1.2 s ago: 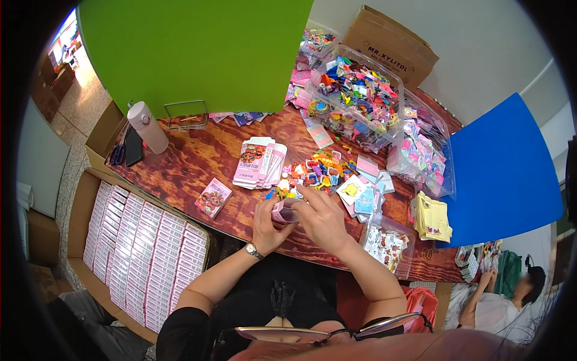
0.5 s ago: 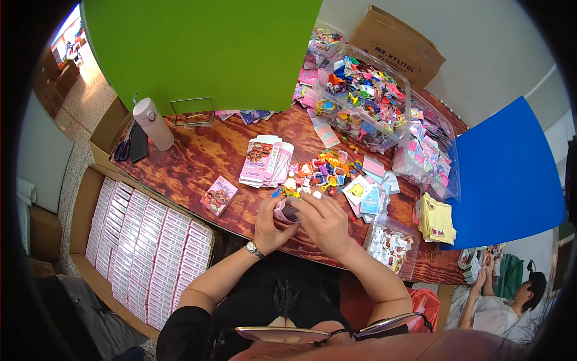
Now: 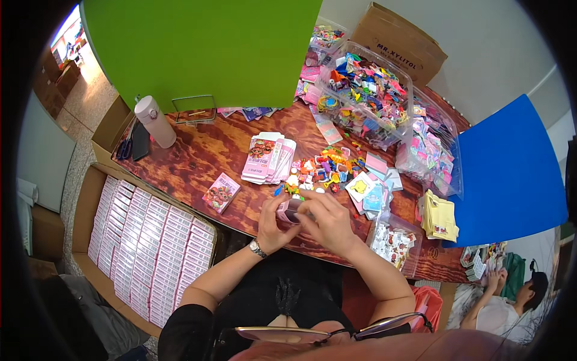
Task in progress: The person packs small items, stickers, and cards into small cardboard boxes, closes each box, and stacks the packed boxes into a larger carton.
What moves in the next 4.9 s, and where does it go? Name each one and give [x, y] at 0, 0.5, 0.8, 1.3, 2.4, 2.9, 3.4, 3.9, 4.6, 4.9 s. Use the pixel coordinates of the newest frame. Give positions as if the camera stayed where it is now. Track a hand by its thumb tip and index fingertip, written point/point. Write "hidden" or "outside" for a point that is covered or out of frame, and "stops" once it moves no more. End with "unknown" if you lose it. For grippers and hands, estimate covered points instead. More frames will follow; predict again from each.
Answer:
small open pink cardboard box: [286, 212] [279, 219] [278, 217] [276, 215] [275, 219] [271, 224] [272, 228] [282, 221] [292, 226] [297, 220]
dark card in clear plastic sleeve: [294, 209] [286, 216] [283, 212] [283, 212] [281, 217] [274, 220] [275, 223] [293, 217] [304, 224] [328, 223]
left hand: [298, 223]/[283, 197] [295, 220]/[278, 202] [293, 219]/[276, 199] [292, 221]/[275, 198] [291, 222]/[275, 201] [289, 228]/[269, 207] [289, 232]/[270, 210] [296, 233]/[282, 204] [304, 229]/[294, 205] [303, 224]/[293, 198]
right hand: [301, 216]/[299, 204] [299, 225]/[298, 219] [295, 225]/[296, 216] [295, 223]/[294, 213] [296, 230]/[288, 219] [288, 235]/[283, 219] [289, 239]/[284, 223] [306, 234]/[303, 218] [314, 235]/[318, 229] [346, 233]/[355, 229]

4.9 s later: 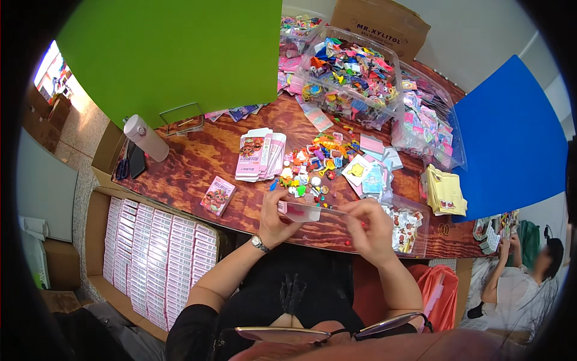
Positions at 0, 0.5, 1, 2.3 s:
small open pink cardboard box: [295, 212] [293, 208] [292, 214] [295, 195]
dark card in clear plastic sleeve: [323, 212] [332, 209] [328, 207] [309, 184]
right hand: [343, 220]/[351, 215] [358, 218]/[370, 214] [350, 215]/[361, 208] [333, 191]/[336, 182]

